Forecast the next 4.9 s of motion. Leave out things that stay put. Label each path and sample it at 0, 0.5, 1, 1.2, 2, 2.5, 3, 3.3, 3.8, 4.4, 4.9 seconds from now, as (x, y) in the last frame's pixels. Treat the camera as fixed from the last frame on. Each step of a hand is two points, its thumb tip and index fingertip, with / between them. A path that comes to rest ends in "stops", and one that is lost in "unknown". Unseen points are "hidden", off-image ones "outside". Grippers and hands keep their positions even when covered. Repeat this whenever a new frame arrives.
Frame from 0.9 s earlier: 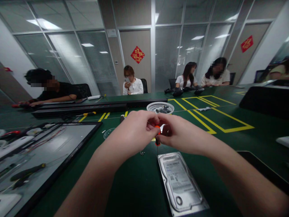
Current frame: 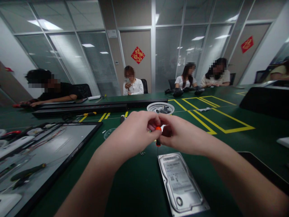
right hand: (159, 138)/(156, 130) (161, 137)/(155, 130) (162, 138)/(155, 131) (161, 137)/(158, 137) (158, 136)/(157, 136) (157, 135)/(158, 134) (158, 136)/(157, 135) (160, 135)/(156, 132) (159, 134)/(155, 132) (159, 134)/(158, 134) (159, 134)/(158, 135)

